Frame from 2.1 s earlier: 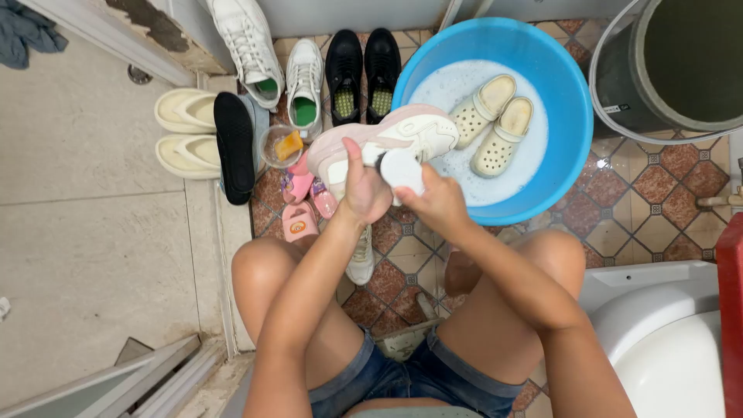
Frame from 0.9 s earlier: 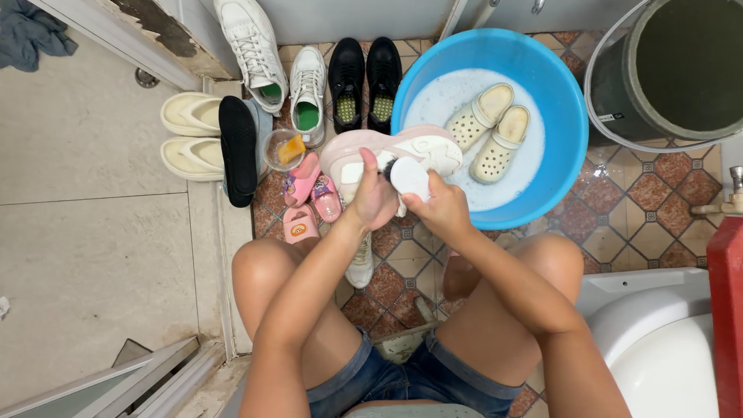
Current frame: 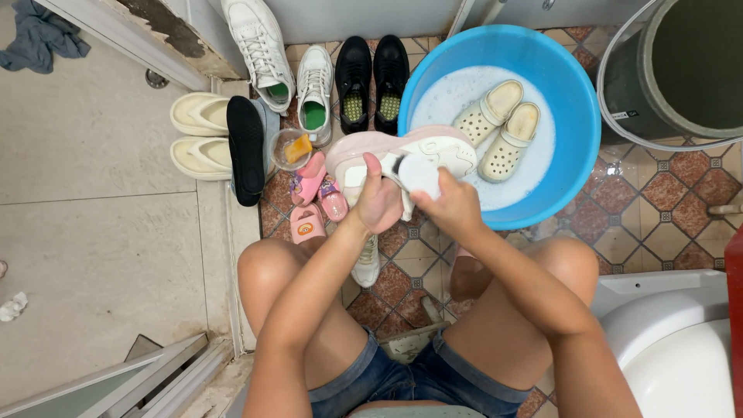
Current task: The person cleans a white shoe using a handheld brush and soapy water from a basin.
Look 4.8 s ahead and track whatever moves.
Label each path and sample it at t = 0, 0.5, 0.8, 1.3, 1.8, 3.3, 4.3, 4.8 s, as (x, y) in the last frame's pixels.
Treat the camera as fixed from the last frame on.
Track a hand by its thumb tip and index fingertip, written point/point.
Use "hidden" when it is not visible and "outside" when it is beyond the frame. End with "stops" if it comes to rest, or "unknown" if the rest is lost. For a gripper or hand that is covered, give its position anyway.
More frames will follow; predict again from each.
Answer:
white sneaker with pink sole: (395, 159) (400, 147) (398, 147) (373, 139) (368, 130) (397, 146) (380, 151) (399, 141)
white scrub brush with dark bristles: (419, 178) (435, 166) (431, 169) (465, 157) (448, 174) (421, 170) (450, 136) (425, 163)
left hand: (363, 153)/(429, 152) (359, 140)/(407, 136) (385, 153)/(400, 144) (363, 145)/(372, 138) (346, 135)/(372, 127) (384, 149)/(394, 140) (380, 154)/(387, 148) (385, 149)/(404, 142)
right hand: (412, 194)/(434, 178) (426, 185)/(447, 165) (420, 185)/(442, 160) (455, 162)/(474, 168) (448, 170)/(449, 166) (448, 155)/(451, 169) (471, 126)/(470, 152) (446, 143)/(450, 164)

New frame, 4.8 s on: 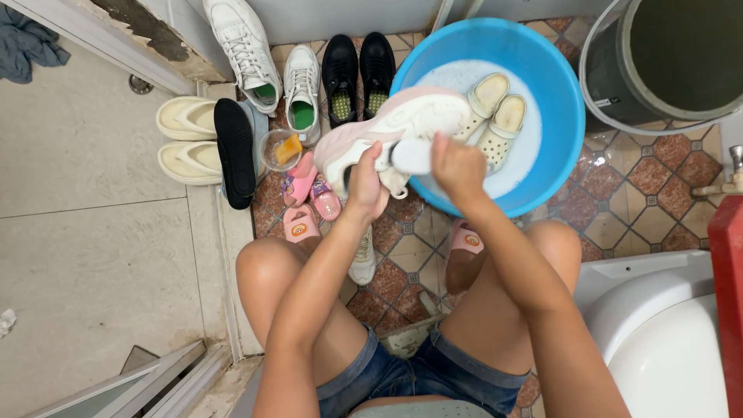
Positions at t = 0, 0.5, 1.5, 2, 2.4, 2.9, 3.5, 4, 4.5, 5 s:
white sneaker with pink sole: (389, 136) (384, 142) (375, 128) (386, 132) (363, 156) (358, 166) (381, 160) (377, 180) (357, 154) (366, 155)
white scrub brush with dark bristles: (416, 157) (452, 125) (431, 162) (430, 161) (444, 137) (438, 136) (396, 183) (465, 124) (439, 188) (435, 143)
left hand: (376, 145)/(395, 136) (374, 146)/(400, 139) (369, 151)/(368, 128) (389, 160)/(390, 142) (392, 168)/(398, 154) (395, 177)/(401, 167) (408, 195)/(410, 189) (373, 201)/(378, 193) (362, 185)/(359, 182) (364, 175)/(368, 169)
right hand: (436, 136)/(441, 157) (476, 109)/(470, 135) (448, 152)/(449, 163) (447, 149)/(445, 162) (469, 125)/(465, 142) (446, 136)/(448, 151) (417, 169)/(422, 182) (476, 121)/(482, 137) (433, 168)/(431, 179) (444, 146)/(444, 139)

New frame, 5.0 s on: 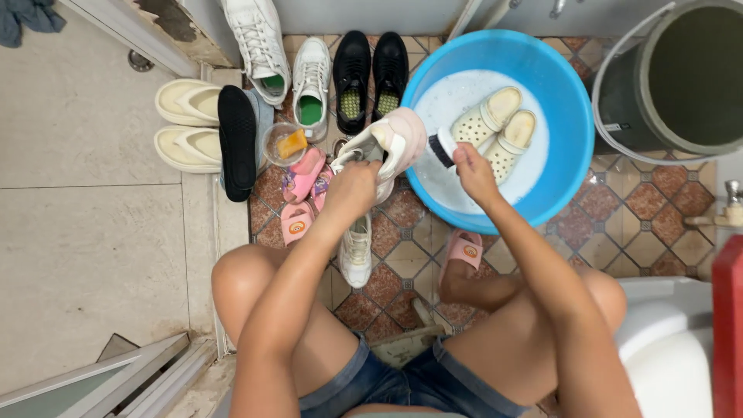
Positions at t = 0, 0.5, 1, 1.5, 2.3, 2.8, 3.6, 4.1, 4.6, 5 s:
white sneaker with pink sole: (377, 157) (394, 198) (392, 198) (393, 199) (389, 209) (387, 195) (384, 189) (392, 166) (385, 190) (382, 202)
white scrub brush with dark bristles: (446, 149) (437, 194) (439, 192) (442, 197) (458, 175) (430, 177) (431, 177) (453, 170) (468, 161) (457, 176)
left hand: (374, 177)/(378, 170) (424, 210)/(414, 198) (420, 211)/(404, 203) (420, 210)/(407, 204) (421, 211)/(409, 211) (421, 195)/(414, 198) (417, 195)/(405, 202) (417, 180)/(405, 187) (420, 203)/(408, 203) (421, 217)/(405, 214)
right hand: (455, 153)/(455, 146) (462, 153)/(467, 161) (464, 165)/(470, 179) (466, 173)/(470, 184) (477, 161)/(485, 173) (455, 168)/(455, 187) (459, 165)/(457, 185) (474, 160)/(469, 179) (502, 142)/(494, 164) (487, 155)/(485, 168)

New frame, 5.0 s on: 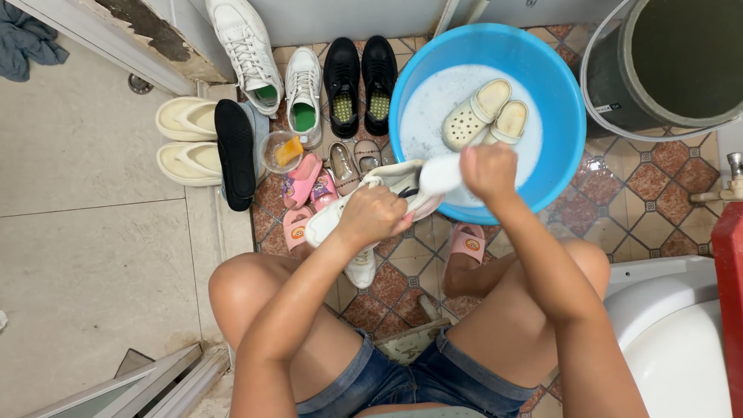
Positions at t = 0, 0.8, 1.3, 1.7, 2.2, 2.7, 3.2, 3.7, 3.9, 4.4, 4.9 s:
white sneaker with pink sole: (371, 204) (404, 212) (354, 170) (360, 164) (370, 163) (369, 162) (368, 162) (368, 156) (365, 162) (362, 172) (366, 170)
white scrub brush with dark bristles: (443, 174) (440, 156) (440, 159) (427, 172) (433, 175) (427, 183) (430, 183) (433, 186) (447, 167) (443, 165) (447, 170)
left hand: (410, 216)/(394, 214) (417, 215)/(396, 196) (394, 201)/(382, 180) (392, 192)/(387, 178) (413, 198)/(405, 190) (405, 201)/(404, 195) (408, 201)/(404, 195) (407, 200)/(406, 194) (413, 203)/(404, 201) (410, 203)/(412, 186) (413, 207)/(417, 190)
right hand: (469, 151)/(470, 164) (441, 202)/(426, 178) (437, 155)/(447, 144) (432, 178)/(428, 165) (437, 153)/(443, 165) (432, 149)/(443, 161) (442, 148)/(445, 162) (448, 149)/(453, 164) (459, 132)/(463, 150) (457, 133)/(459, 149) (457, 138)/(462, 156)

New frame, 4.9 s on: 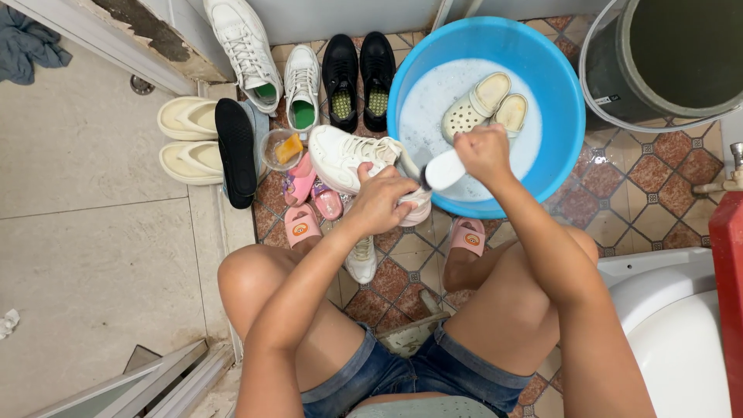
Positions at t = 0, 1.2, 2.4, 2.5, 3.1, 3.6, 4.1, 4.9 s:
white sneaker with pink sole: (366, 170) (391, 157) (242, 193) (242, 192) (321, 153) (322, 179) (294, 195) (305, 178)
white scrub brush with dark bristles: (447, 168) (450, 184) (319, 154) (327, 148) (406, 141) (444, 155) (422, 135) (399, 181)
left hand: (414, 206)/(417, 189) (412, 205)/(414, 194) (304, 194)/(301, 190) (315, 195)/(312, 189) (357, 178)/(324, 139) (344, 156)/(341, 154) (327, 168)/(324, 167) (347, 150)/(345, 154)
right hand: (457, 136)/(463, 153) (455, 151)/(465, 163) (303, 181)/(311, 176) (309, 175)/(309, 169) (384, 172)/(393, 153) (443, 162)/(453, 149) (435, 129)/(426, 130) (403, 199)/(402, 172)

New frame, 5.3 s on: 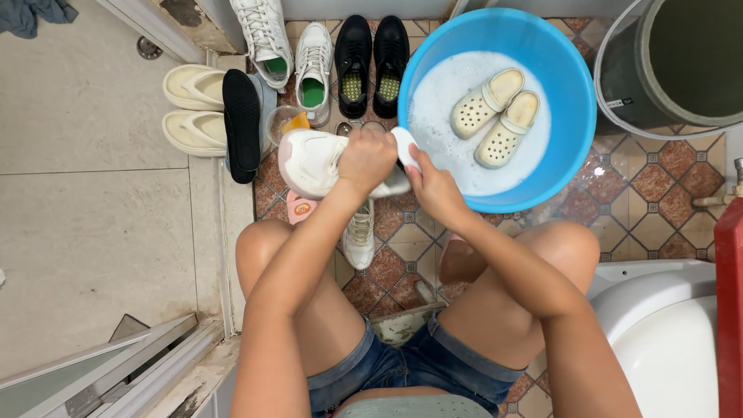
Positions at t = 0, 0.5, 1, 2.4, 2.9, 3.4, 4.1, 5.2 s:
white sneaker with pink sole: (341, 165) (321, 151) (340, 165) (328, 158) (325, 159) (326, 160) (324, 164) (340, 173)
white scrub brush with dark bristles: (406, 150) (407, 160) (406, 147) (409, 155) (411, 161) (409, 157) (423, 172) (423, 181)
left hand: (384, 145)/(379, 146) (365, 128)/(362, 132) (384, 149)/(380, 150) (374, 140)/(372, 142) (373, 144)/(370, 144) (371, 141)/(371, 143) (369, 152)/(368, 154) (387, 167)/(382, 169)
right hand: (410, 171)/(411, 151) (410, 178)/(414, 155) (410, 171)/(413, 149) (417, 177)/(419, 154) (416, 185)/(418, 159) (418, 179)/(421, 155) (435, 144)/(440, 160) (437, 151)/(449, 163)

